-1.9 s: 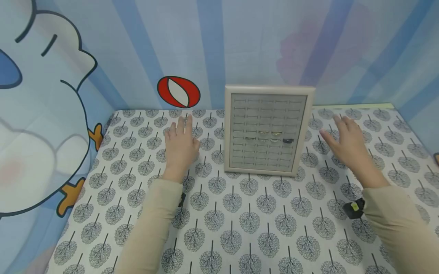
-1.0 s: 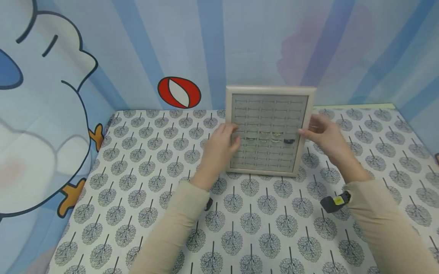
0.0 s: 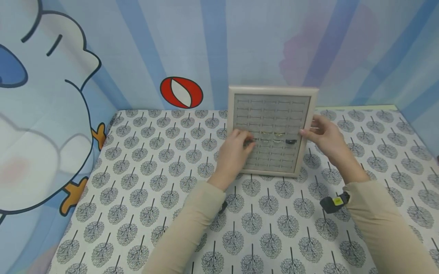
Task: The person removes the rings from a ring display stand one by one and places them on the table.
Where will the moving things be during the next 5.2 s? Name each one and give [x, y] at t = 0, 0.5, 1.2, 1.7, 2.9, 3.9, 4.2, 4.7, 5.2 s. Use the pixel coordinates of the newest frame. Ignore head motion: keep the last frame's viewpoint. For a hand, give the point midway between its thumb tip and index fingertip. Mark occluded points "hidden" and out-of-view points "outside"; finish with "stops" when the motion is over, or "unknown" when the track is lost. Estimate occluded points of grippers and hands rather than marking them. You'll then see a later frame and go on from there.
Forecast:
thin gold ring: [254, 139] [255, 140] [253, 143] [226, 129] [156, 149] [155, 155] stops
left hand: [252, 140] [252, 142] [250, 143] [226, 128] [161, 147] [158, 151] [158, 147] [186, 125] [230, 121]

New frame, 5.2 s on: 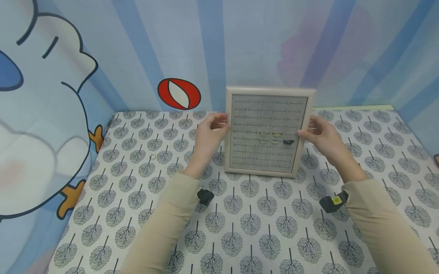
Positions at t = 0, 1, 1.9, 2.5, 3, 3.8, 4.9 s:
pale gold ring: [264, 134] [264, 134] [264, 137] [245, 124] [195, 123] [163, 152] [156, 164]
left hand: [228, 122] [260, 136] [260, 139] [241, 125] [197, 123] [164, 149] [161, 159]

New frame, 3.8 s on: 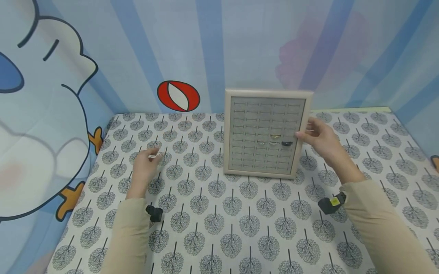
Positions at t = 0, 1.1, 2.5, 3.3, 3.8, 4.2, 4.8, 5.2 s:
pale gold ring: [162, 154] [156, 166] stops
silver ring: [261, 143] [261, 143] [261, 143] [262, 143] [262, 145] [255, 144] [219, 136] [192, 144]
left hand: [164, 151] [160, 161] [244, 141] [258, 145] [258, 147] [251, 144] [219, 135] [195, 143]

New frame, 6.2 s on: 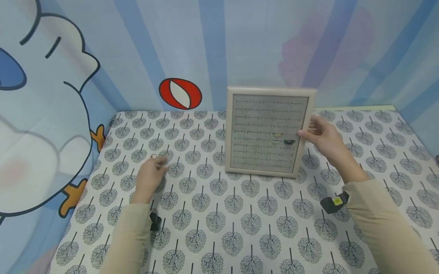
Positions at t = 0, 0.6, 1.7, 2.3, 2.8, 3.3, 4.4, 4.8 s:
gold band ring: [278, 135] [278, 135] [278, 135] [278, 135] [278, 135] [279, 135] [271, 137] [244, 126]
left hand: [170, 162] [169, 163] [203, 122] [253, 127] [272, 135] [274, 138] [266, 138] [241, 128]

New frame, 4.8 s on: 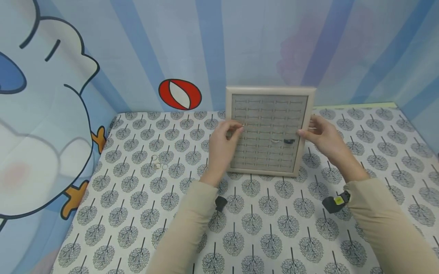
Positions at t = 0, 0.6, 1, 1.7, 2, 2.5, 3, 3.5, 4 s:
gold band ring: [244, 126] [195, 133] [179, 144] [174, 159] stops
left hand: [240, 128] [196, 132] [181, 143] [177, 157] [177, 157] [180, 151] [203, 129] [243, 132] [266, 142]

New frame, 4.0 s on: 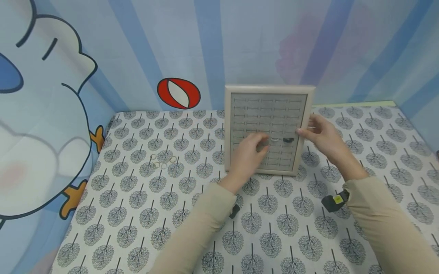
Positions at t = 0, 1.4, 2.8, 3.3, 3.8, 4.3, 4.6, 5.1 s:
silver ring: [275, 140] [276, 141] [210, 127] [185, 136] [179, 148] [177, 153] stops
left hand: [265, 141] [271, 143] [211, 127] [188, 136] [183, 146] [181, 151] [181, 152] [189, 134]

